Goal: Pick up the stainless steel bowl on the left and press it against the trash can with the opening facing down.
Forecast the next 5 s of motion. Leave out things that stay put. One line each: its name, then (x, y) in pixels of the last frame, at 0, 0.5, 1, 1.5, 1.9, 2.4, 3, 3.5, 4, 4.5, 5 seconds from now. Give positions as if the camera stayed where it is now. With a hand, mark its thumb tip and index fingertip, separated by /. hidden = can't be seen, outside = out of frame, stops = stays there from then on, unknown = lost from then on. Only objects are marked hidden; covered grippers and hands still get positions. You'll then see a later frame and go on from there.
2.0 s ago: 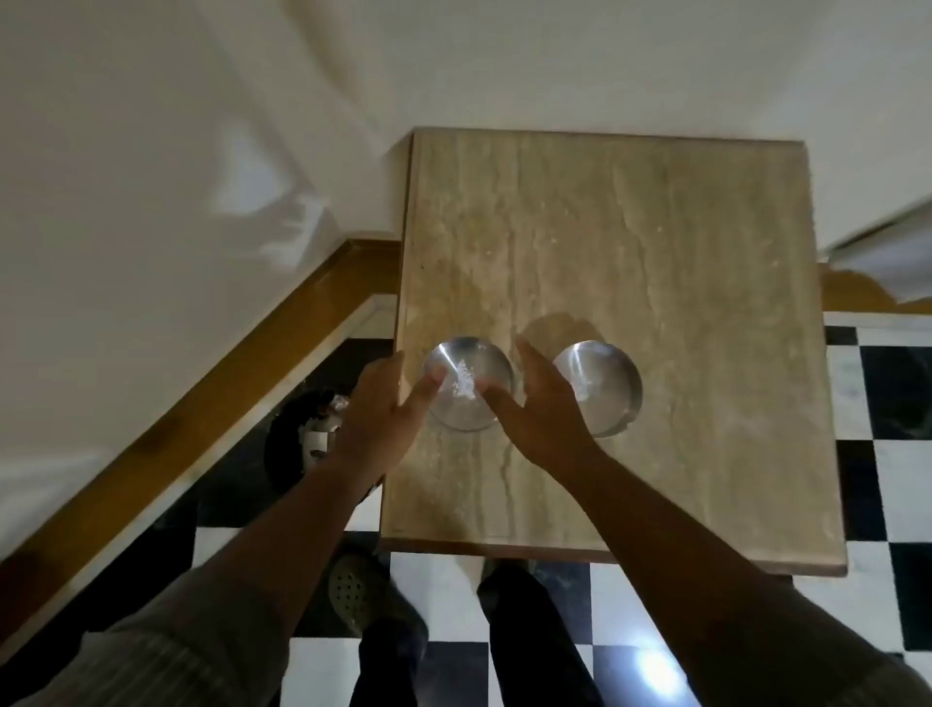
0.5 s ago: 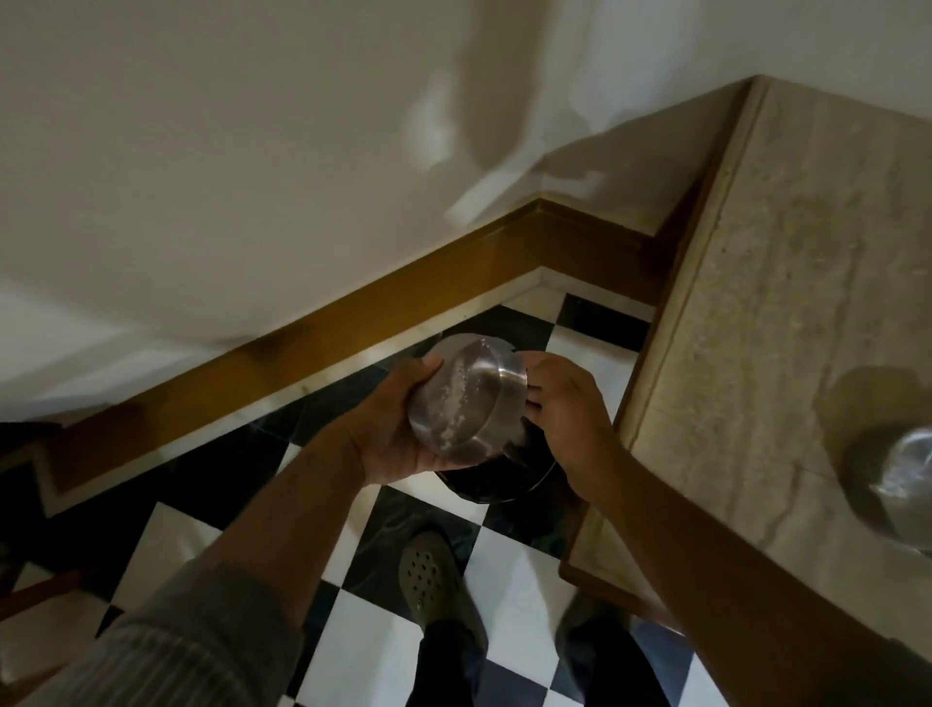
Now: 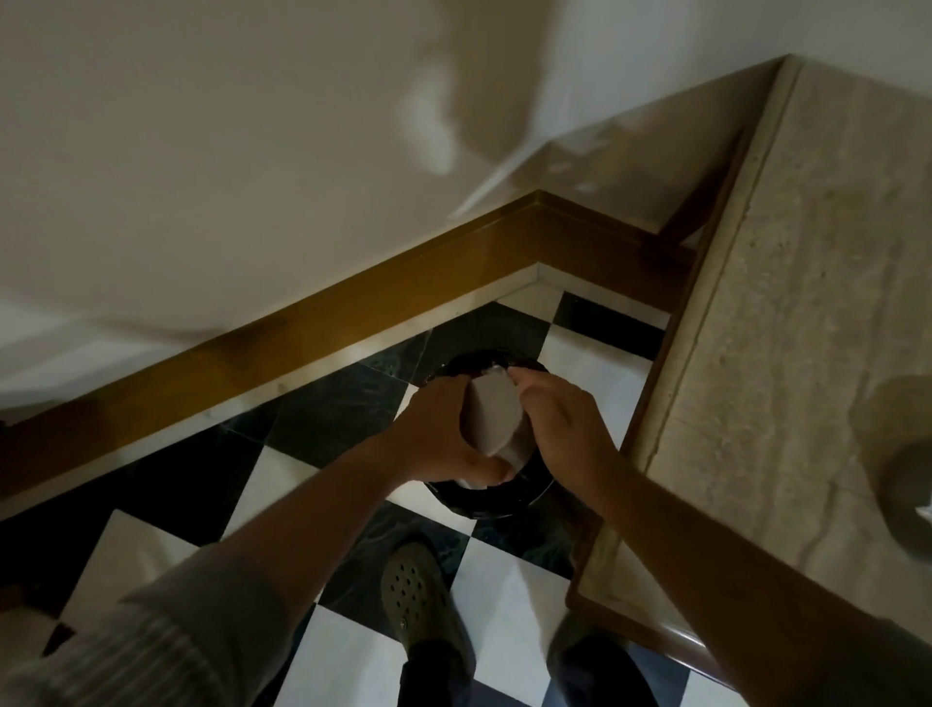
left hand: (507, 477)/(487, 386) (499, 482)/(493, 357) (486, 479)/(495, 353) (488, 483)/(497, 359) (486, 478)/(496, 354) (490, 478)/(500, 361) (490, 485)/(501, 362) (486, 488)/(494, 364) (497, 490)/(499, 376) (505, 487)/(502, 363) (501, 493)/(500, 372)
right hand: (520, 384)/(508, 363) (494, 487)/(508, 392) (497, 558)/(499, 428) (498, 560)/(496, 422) (496, 567)/(501, 423) (490, 558)/(498, 410) (489, 576)/(502, 419) (494, 578)/(502, 428) (486, 581)/(500, 422) (490, 549)/(529, 400) (482, 584)/(502, 424)

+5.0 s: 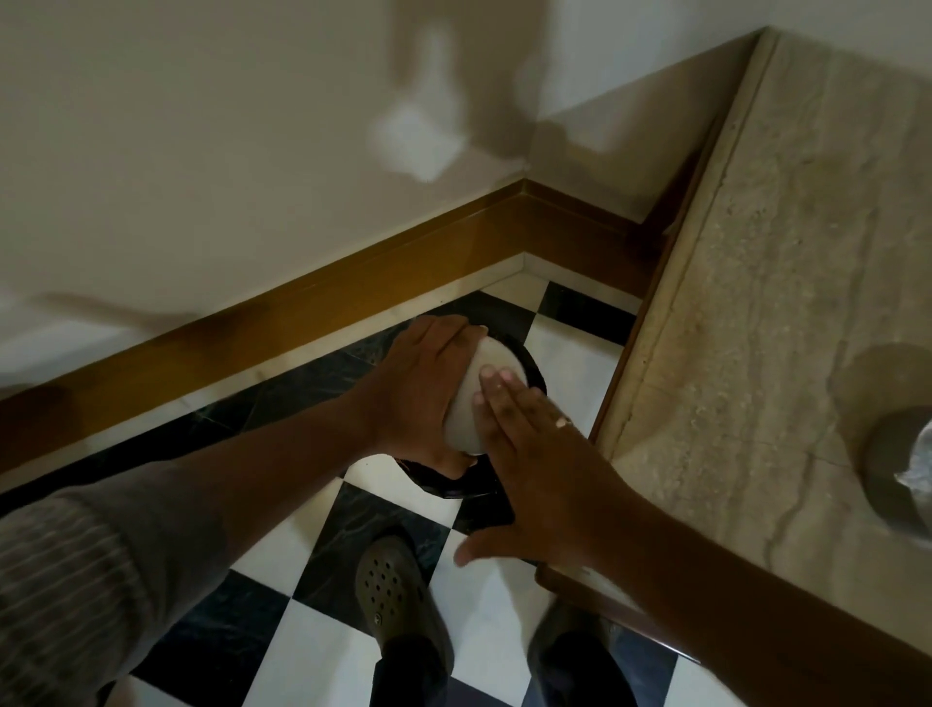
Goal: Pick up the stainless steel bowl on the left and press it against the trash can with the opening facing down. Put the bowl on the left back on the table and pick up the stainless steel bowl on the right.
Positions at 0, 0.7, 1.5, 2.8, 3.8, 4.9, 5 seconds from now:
stainless steel bowl: (479, 395) (479, 410) (479, 405) (777, 420) stops
stainless steel bowl: (903, 474) (903, 474) (903, 474) (903, 474) (867, 464) (560, 299) (513, 310)
left hand: (475, 467)/(477, 344) (473, 475)/(480, 352) (482, 473)/(479, 353) (724, 384)/(758, 369) outside (614, 183)/(574, 301) (518, 221)/(527, 293)
right hand: (448, 555)/(475, 393) (457, 565)/(480, 409) (496, 558)/(488, 409) (839, 437)/(790, 458) outside (845, 191)/(662, 256) (723, 203)/(575, 280)

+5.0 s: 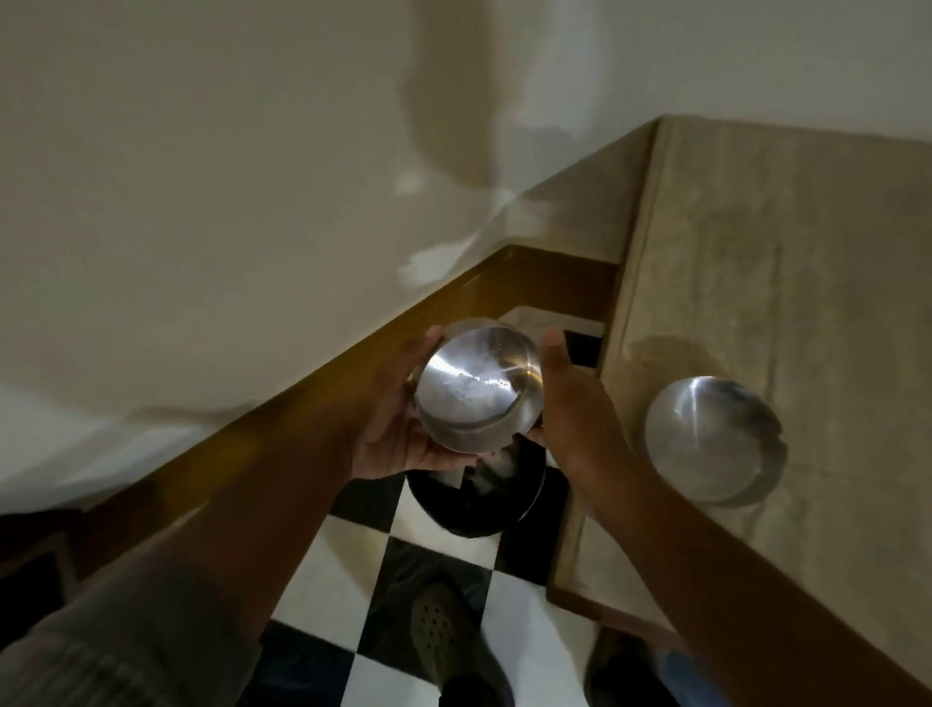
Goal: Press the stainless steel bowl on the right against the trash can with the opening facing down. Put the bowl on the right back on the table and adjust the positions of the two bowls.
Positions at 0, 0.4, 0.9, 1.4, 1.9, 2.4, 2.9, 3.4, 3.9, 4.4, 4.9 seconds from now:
stainless steel bowl: (479, 386) (470, 453) (483, 440) (471, 444) (478, 442) (476, 452) (485, 444) (484, 450) (468, 439) (486, 437) (735, 436)
left hand: (448, 340)/(479, 377) (468, 463)/(470, 437) (485, 497)/(461, 391) (467, 494)/(449, 397) (479, 495)/(453, 399) (481, 503)/(451, 411) (488, 498)/(461, 408) (489, 499)/(462, 405) (479, 432)/(452, 394) (428, 420)/(439, 414) (722, 398)/(741, 383)
right hand: (559, 321)/(502, 368) (494, 377)/(470, 430) (453, 523)/(478, 403) (458, 558)/(461, 440) (449, 533)/(471, 419) (460, 559)/(460, 445) (467, 558)/(465, 436) (466, 566)/(468, 444) (474, 475)/(475, 436) (531, 411)/(518, 415) (876, 419)/(846, 444)

